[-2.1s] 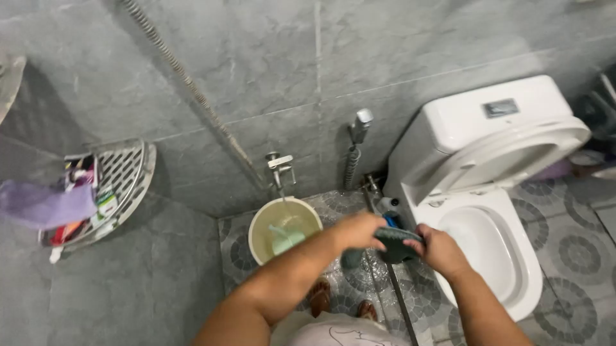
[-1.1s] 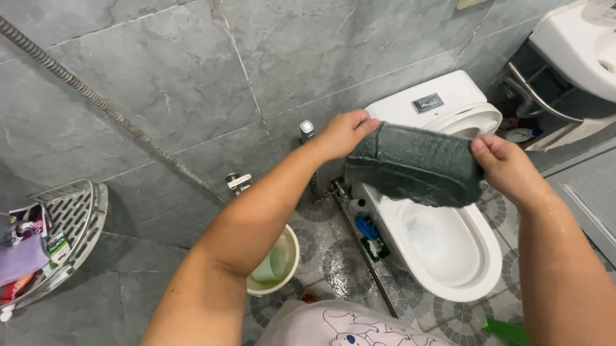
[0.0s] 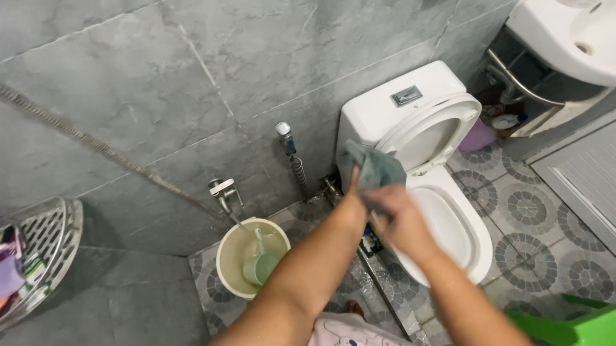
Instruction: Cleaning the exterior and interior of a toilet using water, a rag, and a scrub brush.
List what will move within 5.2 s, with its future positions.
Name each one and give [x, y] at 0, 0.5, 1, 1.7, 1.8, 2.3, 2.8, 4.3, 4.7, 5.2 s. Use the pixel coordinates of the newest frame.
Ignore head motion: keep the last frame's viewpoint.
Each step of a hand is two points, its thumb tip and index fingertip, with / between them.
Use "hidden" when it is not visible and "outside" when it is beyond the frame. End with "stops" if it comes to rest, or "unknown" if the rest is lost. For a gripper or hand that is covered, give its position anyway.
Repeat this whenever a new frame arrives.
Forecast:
dark green rag: [377, 173] [379, 199] [383, 204] [416, 206] [423, 199] [411, 199] [409, 196] [393, 194] [373, 193] [347, 205]
left hand: [385, 147]/[381, 133] [361, 168]/[378, 163] [324, 174]/[352, 178] [376, 196]/[383, 177] [377, 189]/[377, 174] [364, 185]/[360, 171] [369, 162]/[364, 163] [402, 173]/[396, 178] [360, 168]/[358, 168] [356, 184]/[352, 180]
right hand: [372, 217]/[367, 196] [395, 218]/[409, 196] [423, 201]/[420, 193] [458, 223]/[461, 183] [467, 210]/[472, 185] [454, 197]/[466, 193] [450, 178]/[437, 179] [371, 207]/[378, 202] [396, 193]/[407, 181] [365, 197]/[365, 198]

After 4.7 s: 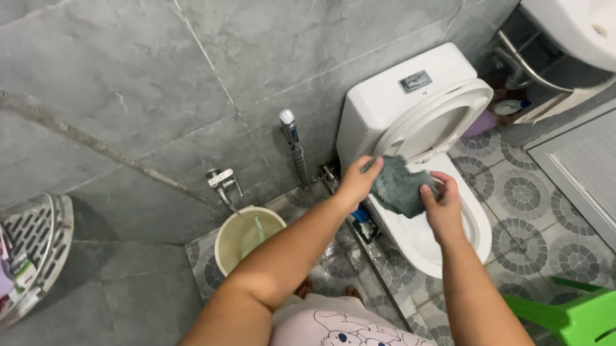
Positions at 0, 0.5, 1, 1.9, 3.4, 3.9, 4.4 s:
dark green rag: [400, 187] [372, 199] [437, 69] [463, 62] [453, 58] stops
white toilet lid with seat: [433, 123] [433, 123] [433, 123] [433, 123] [456, 151] [454, 203] [439, 179]
left hand: [382, 160]/[378, 159] [377, 176]/[373, 172] [383, 104]/[382, 99] [385, 123]/[382, 121] [437, 181]/[436, 168] [329, 234]/[327, 228] [351, 226]/[347, 221]
right hand: [420, 187]/[430, 174] [386, 190]/[384, 191] [467, 55]/[476, 46] [465, 69]/[455, 72] [483, 153]/[537, 125] [476, 255]/[514, 263] [473, 83]/[496, 65]

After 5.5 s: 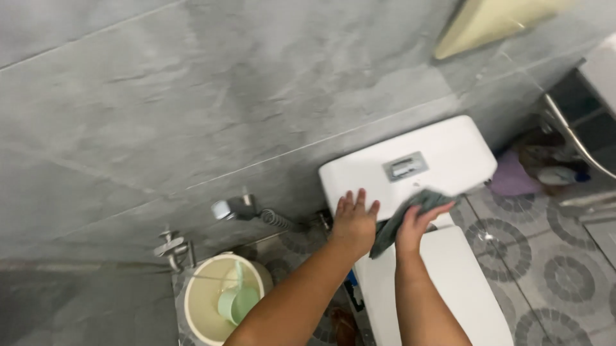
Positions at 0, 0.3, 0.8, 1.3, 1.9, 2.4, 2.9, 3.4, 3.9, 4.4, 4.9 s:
dark green rag: [406, 214] [479, 151] [416, 221] [433, 213] [380, 242] [326, 271] [303, 257] [325, 200] [325, 223] [353, 232] [370, 307]
left hand: [367, 223]/[376, 203] [363, 224]/[378, 205] [364, 221]/[379, 205] [363, 223]/[378, 207] [369, 222]/[379, 197] [335, 289]/[323, 267] [305, 241]/[298, 226] [321, 200]/[336, 195] [324, 214]/[339, 207] [343, 218]/[359, 215] [363, 293]/[351, 281]
right hand: [413, 206]/[447, 201] [452, 141]/[492, 128] [461, 186]/[454, 178] [482, 177]/[471, 163] [403, 202]/[391, 190] [363, 260]/[349, 255] [343, 296]/[346, 286] [343, 194]/[340, 173] [342, 194]/[340, 171] [345, 192]/[342, 168] [366, 311]/[377, 293]

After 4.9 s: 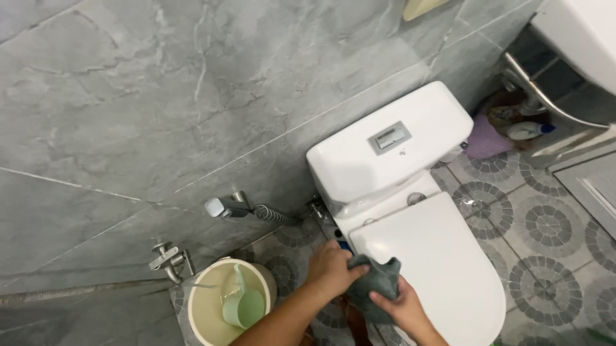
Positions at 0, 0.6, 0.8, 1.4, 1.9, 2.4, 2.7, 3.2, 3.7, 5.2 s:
dark green rag: [375, 284] [418, 248] [425, 236] [383, 211] [432, 213] [410, 265] [491, 278] [420, 286] [425, 277] [410, 273]
left hand: [367, 273]/[354, 264] [384, 193]/[380, 161] [387, 193]/[379, 157] [386, 197]/[379, 157] [385, 194]/[377, 157] [385, 193]/[377, 157] [381, 193]/[375, 157] [383, 195]/[379, 160] [386, 287]/[400, 271] [355, 239]/[354, 231]
right hand: [372, 291]/[379, 272] [394, 263]/[410, 247] [399, 247]/[414, 232] [365, 224]/[369, 214] [417, 232]/[424, 218] [383, 283]/[394, 264] [460, 270]/[481, 269] [396, 302]/[408, 288] [389, 304]/[400, 285] [404, 307]/[405, 291]

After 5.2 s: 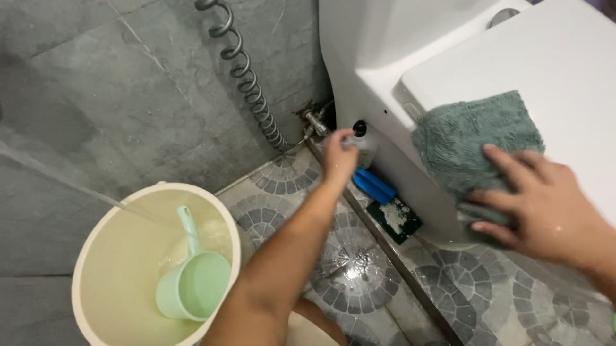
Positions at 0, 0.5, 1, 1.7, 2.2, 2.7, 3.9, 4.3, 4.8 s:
dark green rag: [476, 149] [384, 90] [379, 208] [337, 258] [329, 258] [303, 231] [287, 211] [254, 186] [318, 190]
mint green water dipper: [194, 284] [194, 284] [194, 284] [190, 265] [205, 261] [201, 203] [148, 178] [194, 246] [194, 246]
left hand: [356, 145]/[354, 132] [348, 149]/[338, 136] [341, 169]/[336, 164] [173, 256]/[169, 253] [197, 284]/[192, 293] [176, 260]/[165, 261] [138, 250]/[118, 242] [209, 237]/[171, 205] [320, 206]/[313, 171]
right hand: [470, 220]/[468, 189] [384, 141]/[373, 113] [383, 183]/[377, 183] [345, 232]/[341, 238] [345, 233]/[339, 236] [310, 201]/[304, 207] [289, 186]/[297, 182] [258, 164]/[258, 153] [339, 187]/[316, 195]

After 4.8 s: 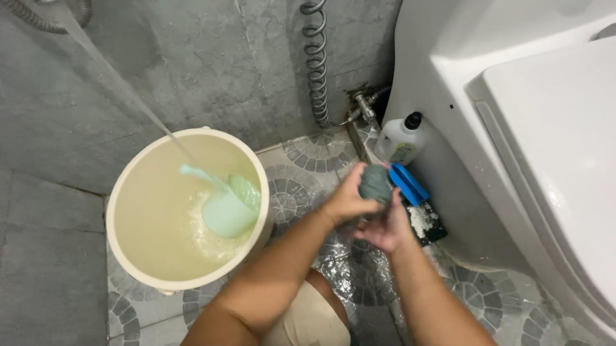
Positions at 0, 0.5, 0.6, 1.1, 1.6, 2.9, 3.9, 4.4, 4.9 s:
dark green rag: [375, 185] [355, 191] [354, 198] [368, 179] [451, 143] hidden hidden hidden hidden
left hand: [378, 201]/[379, 164] [341, 166]/[349, 169] [348, 176]/[362, 182] [336, 156]/[343, 151] [365, 150]/[337, 96] unknown
right hand: [396, 186]/[367, 189] [365, 173]/[369, 182] [356, 183]/[364, 185] [389, 180]/[391, 168] [554, 123]/[587, 30] unknown

